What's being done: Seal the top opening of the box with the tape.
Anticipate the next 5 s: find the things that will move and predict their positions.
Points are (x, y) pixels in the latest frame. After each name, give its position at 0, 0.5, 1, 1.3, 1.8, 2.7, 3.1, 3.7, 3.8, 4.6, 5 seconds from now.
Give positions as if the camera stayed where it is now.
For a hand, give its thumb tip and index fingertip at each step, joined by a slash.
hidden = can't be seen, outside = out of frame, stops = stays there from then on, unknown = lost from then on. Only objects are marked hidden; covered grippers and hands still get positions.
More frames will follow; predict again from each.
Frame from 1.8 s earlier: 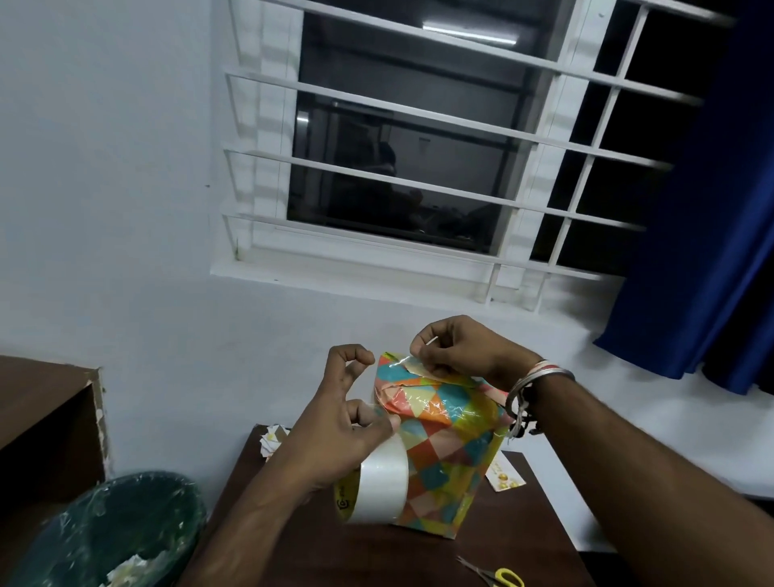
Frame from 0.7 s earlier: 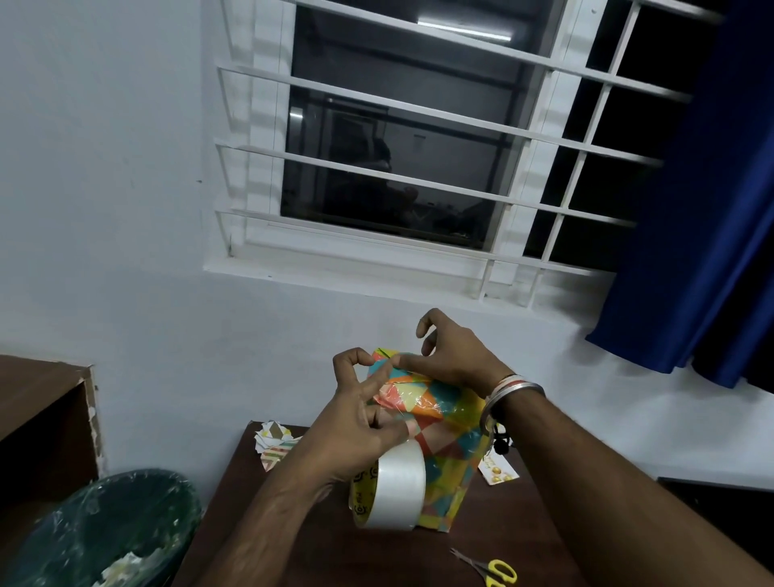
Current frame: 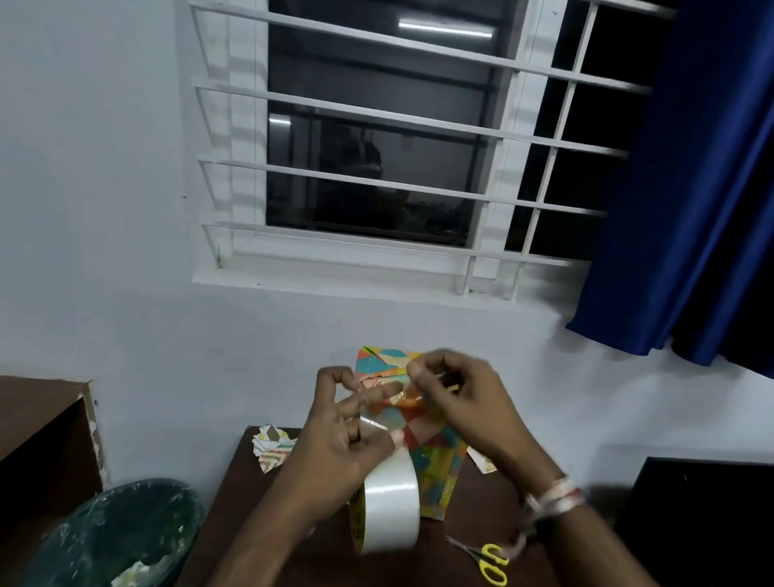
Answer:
roll of clear tape: (386, 499) outside outside outside outside outside outside outside outside outside outside
yellow-handled scissors: (481, 558) hidden hidden hidden hidden hidden hidden (477, 555) (478, 558) outside outside
left hand: (399, 439)/(363, 392) (422, 553)/(393, 502) (431, 566)/(405, 502) (432, 564)/(403, 507) (438, 563)/(414, 511) (436, 570)/(415, 490) (436, 580)/(411, 481) (424, 562)/(413, 490) (418, 559)/(410, 488) (409, 562)/(408, 483) (413, 581)/(419, 495)
right hand: (414, 370)/(411, 371) (417, 526)/(416, 530) (425, 538)/(423, 545) (427, 533)/(426, 540) (439, 513)/(442, 521) (441, 505)/(445, 509) (434, 513)/(443, 512) (487, 561)/(489, 552) (489, 561)/(495, 555) outside outside

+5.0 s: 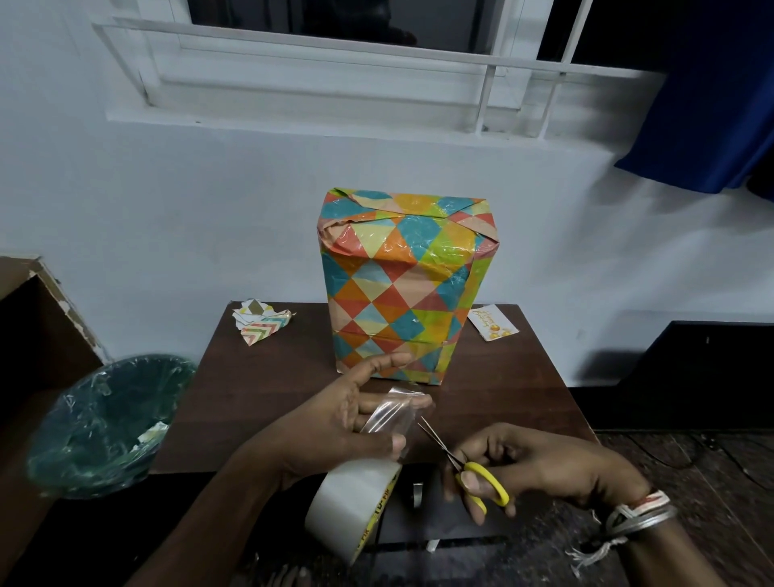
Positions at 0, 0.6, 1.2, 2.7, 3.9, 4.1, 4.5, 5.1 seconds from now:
roll of clear tape: (352, 508) (355, 520) (357, 524) (351, 502) (338, 500) (332, 486) (316, 412) (331, 379)
yellow-handled scissors: (466, 471) (464, 476) (455, 466) (452, 446) (481, 425) stops
cut piece of clear tape: hidden hidden hidden (401, 383) (395, 351) (454, 215) (391, 206) (375, 227)
left hand: (400, 446)/(410, 363) (402, 457)/(420, 371) (407, 461)/(425, 372) (389, 443)/(396, 353) (390, 430)/(388, 309) (378, 414)/(372, 290) (362, 330)/(324, 204) (369, 306)/(329, 188)
right hand: (454, 477)/(442, 494) (452, 488)/(441, 494) (443, 472)/(438, 488) (444, 457)/(429, 438) (413, 323)/(408, 325) (461, 215)/(452, 207) (399, 184)/(439, 150) (375, 209)/(421, 169)

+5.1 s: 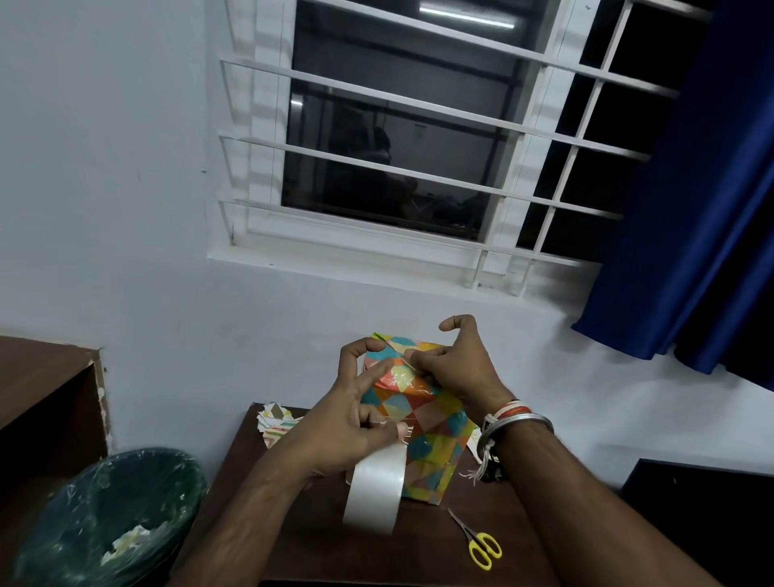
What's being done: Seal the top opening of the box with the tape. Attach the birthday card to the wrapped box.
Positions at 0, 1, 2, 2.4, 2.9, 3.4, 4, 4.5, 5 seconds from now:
box wrapped in colorful diamond paper: (423, 419) (423, 417) (424, 416) (419, 414) (409, 457) (403, 467) (406, 478) (416, 479) (403, 479)
roll of clear tape: (376, 487) (381, 488) (383, 485) (374, 501) (389, 537) (399, 559) (403, 562) (408, 564) (404, 569)
left hand: (405, 430)/(387, 347) (416, 438)/(403, 355) (400, 427)/(376, 367) (391, 440)/(364, 386) (404, 503)/(376, 427) (412, 506)/(388, 445) (421, 511)/(393, 446) (431, 507)/(397, 450) (415, 507)/(396, 455)
right hand: (407, 354)/(440, 329) (412, 348)/(441, 341) (411, 369)/(424, 334) (429, 395)/(437, 338) (484, 453)/(478, 452) (477, 464)/(464, 472) (474, 565)/(481, 502) (503, 472)/(499, 464) (469, 469)/(488, 453)

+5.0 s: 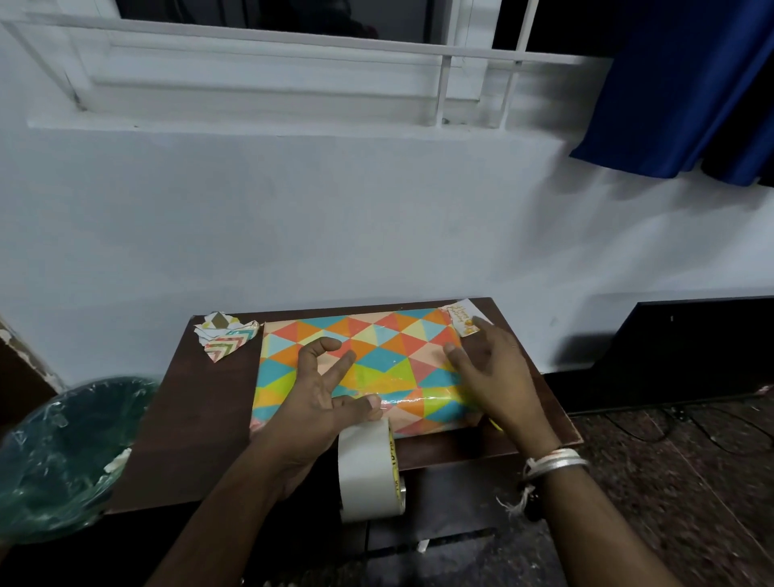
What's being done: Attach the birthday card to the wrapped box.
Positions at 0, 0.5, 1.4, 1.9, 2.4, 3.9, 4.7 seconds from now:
box wrapped in colorful diamond paper: (365, 372) (360, 369) (358, 353) (331, 367) stops
roll of clear tape: (370, 470) (372, 462) (363, 405) (348, 408) (328, 422) (340, 439) (340, 428)
small white birthday card: (467, 317) (467, 317) (466, 315) (478, 283) (371, 347) (363, 350) (363, 350)
left hand: (377, 402)/(349, 348) (378, 398)/(350, 344) (357, 349)/(327, 305) (341, 350)/(312, 304) (320, 359)/(295, 310) (360, 378)/(337, 320) (349, 351)/(327, 315)
right hand: (446, 347)/(469, 325) (446, 339)/(446, 331) (464, 320)/(483, 318) (480, 302)/(499, 278) (392, 332)/(391, 326) (351, 358)/(351, 360) (377, 298)/(369, 301)

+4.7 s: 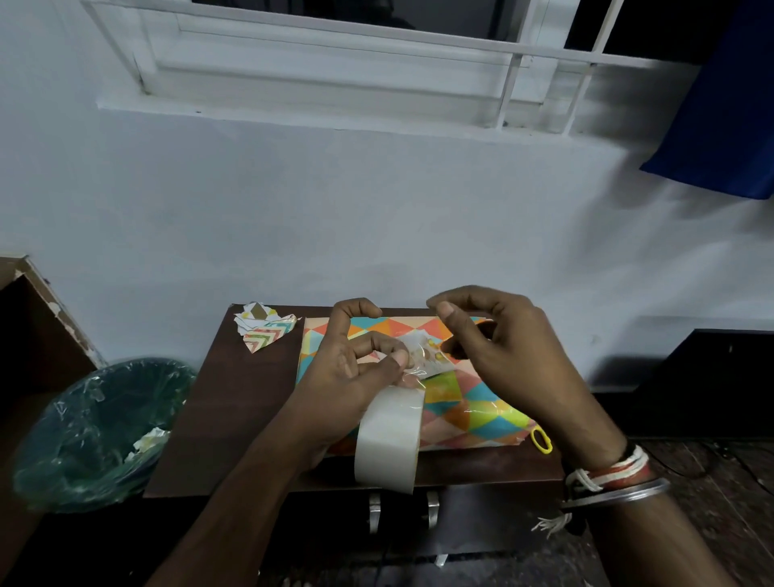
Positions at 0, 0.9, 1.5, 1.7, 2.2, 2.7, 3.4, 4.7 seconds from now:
roll of clear tape: (389, 438) (398, 422) (405, 446) (406, 452) (396, 458) (381, 449) (380, 457) (366, 478)
yellow-handled scissors: (539, 437) (539, 437) (539, 437) (539, 437) (539, 437) (539, 437) (542, 416) (488, 466)
left hand: (403, 358)/(382, 318) (427, 385)/(403, 332) (420, 385)/(387, 285) (423, 385)/(390, 287) (416, 366)/(407, 303) (404, 356)/(413, 335) (413, 384)/(421, 326) (413, 413)/(431, 361)
right hand: (440, 305)/(430, 308) (418, 322)/(419, 326) (433, 321)/(435, 324) (429, 325)/(433, 328) (418, 332)/(454, 307) (543, 374)/(549, 375) (534, 420)/(563, 418) (463, 458)/(464, 474)

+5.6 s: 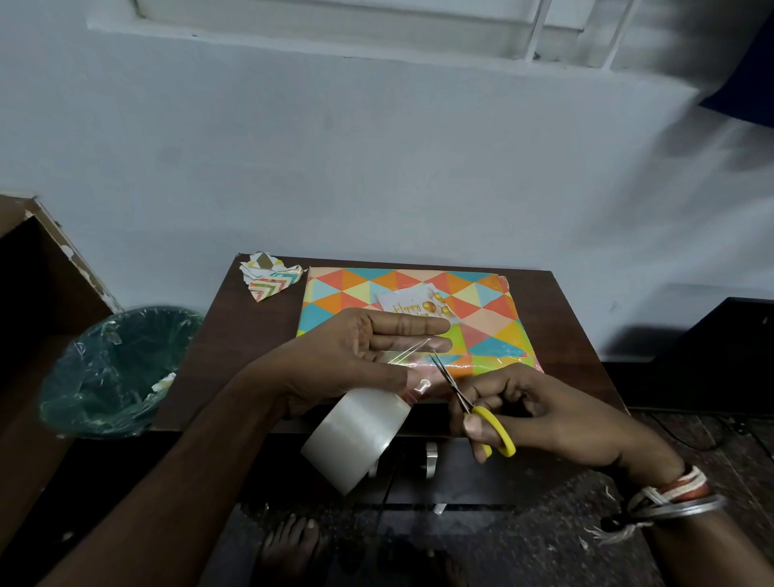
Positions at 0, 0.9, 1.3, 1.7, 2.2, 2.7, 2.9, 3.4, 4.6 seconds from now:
roll of clear tape: (354, 438) (353, 441) (354, 445) (353, 446) (355, 447) (356, 450) (355, 448) (354, 432) (363, 420)
yellow-handled scissors: (475, 414) (483, 417) (480, 414) (480, 414) (477, 412) (480, 411) (480, 412) (495, 401) hidden
cut piece of clear tape: hidden hidden hidden hidden hidden hidden hidden (428, 334) (417, 294)
left hand: (409, 385)/(440, 332) (406, 392)/(440, 338) (411, 394)/(446, 341) (417, 394)/(448, 342) (411, 396)/(448, 343) (413, 401)/(451, 347) (413, 398)/(451, 344) (408, 381)/(439, 321) (405, 362)/(417, 264)
right hand: (461, 419)/(465, 433) (466, 426)/(468, 437) (462, 425)/(465, 434) (464, 421)/(465, 433) (460, 420)/(462, 431) (464, 421)/(463, 433) (466, 421)/(463, 434) (481, 411)/(460, 403) (428, 287)/(452, 257)

